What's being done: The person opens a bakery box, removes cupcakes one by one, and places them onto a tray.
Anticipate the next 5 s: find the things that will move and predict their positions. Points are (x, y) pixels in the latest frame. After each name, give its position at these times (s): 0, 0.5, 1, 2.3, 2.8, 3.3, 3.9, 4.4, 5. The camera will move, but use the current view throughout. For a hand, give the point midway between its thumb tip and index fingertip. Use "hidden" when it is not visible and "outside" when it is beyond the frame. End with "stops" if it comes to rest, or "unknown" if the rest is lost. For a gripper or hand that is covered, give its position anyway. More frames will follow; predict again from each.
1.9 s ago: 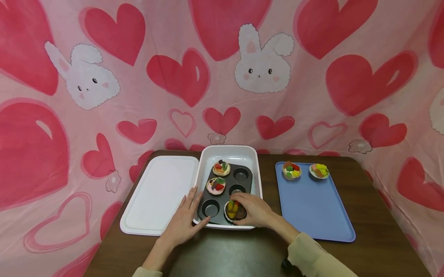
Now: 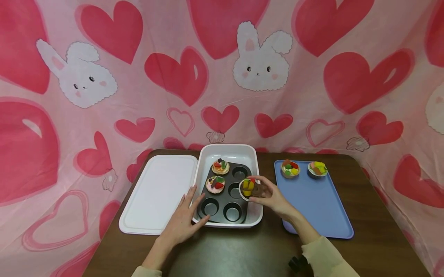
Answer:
chocolate cupcake with yellow fruit: (250, 189) (266, 188) (284, 187) (309, 189) (315, 187) (317, 186) (321, 188) stops
right hand: (250, 190) (266, 189) (285, 189) (310, 191) (316, 188) (320, 188) (323, 191) (326, 188) (319, 182)

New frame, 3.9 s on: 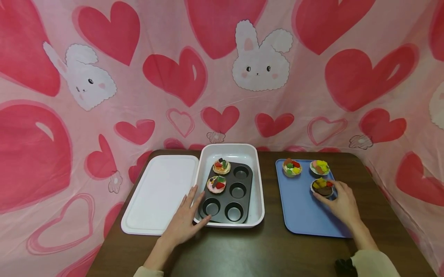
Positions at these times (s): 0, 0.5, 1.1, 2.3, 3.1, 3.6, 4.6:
right hand: (325, 190) (327, 188) (321, 181) (267, 170) (237, 166) (225, 167) (217, 168)

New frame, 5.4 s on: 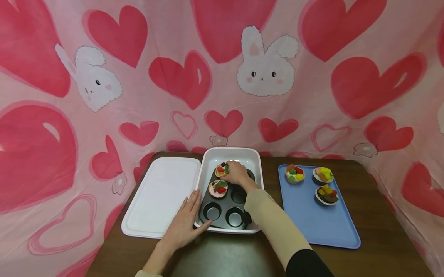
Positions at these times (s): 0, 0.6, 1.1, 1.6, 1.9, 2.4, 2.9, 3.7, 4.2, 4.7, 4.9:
cream cupcake with berries and leaf: (222, 170) (223, 166) (227, 166) (234, 165) (237, 165) (247, 168) (263, 174) (285, 183) (296, 188) (297, 194) (296, 196)
right hand: (223, 172) (224, 168) (224, 166) (231, 165) (236, 164) (250, 169) (265, 174) (287, 184) (299, 190) (301, 195) (300, 197)

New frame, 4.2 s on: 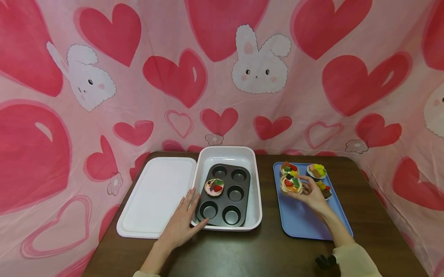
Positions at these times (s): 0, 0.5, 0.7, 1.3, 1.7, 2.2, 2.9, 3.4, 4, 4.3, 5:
right hand: (294, 186) (296, 191) (295, 194) (295, 194) (293, 194) (294, 194) (294, 192) (286, 191) (266, 192) (254, 193) (233, 191)

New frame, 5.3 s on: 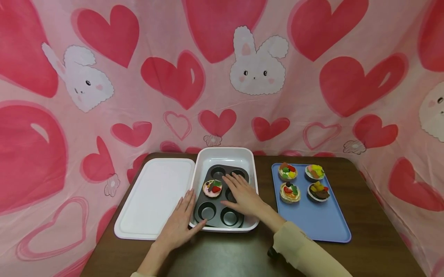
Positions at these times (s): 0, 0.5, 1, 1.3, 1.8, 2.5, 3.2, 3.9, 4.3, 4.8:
pink cupcake with strawberry: (212, 189) (212, 189) (212, 188) (212, 188) (213, 188) (212, 189) (212, 189) (215, 185) (216, 182) (223, 177)
right hand: (222, 192) (211, 191) (209, 189) (210, 189) (210, 189) (211, 191) (210, 191) (214, 186) (216, 183) (223, 179)

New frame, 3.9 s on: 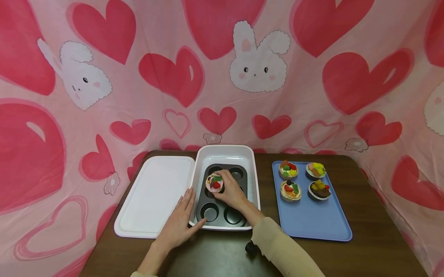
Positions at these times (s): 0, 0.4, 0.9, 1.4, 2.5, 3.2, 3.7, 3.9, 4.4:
pink cupcake with strawberry: (215, 183) (216, 181) (223, 176) (235, 178) (277, 197) (309, 209) (321, 215) stops
right hand: (213, 184) (216, 182) (223, 177) (238, 180) (282, 200) (314, 213) (327, 218) stops

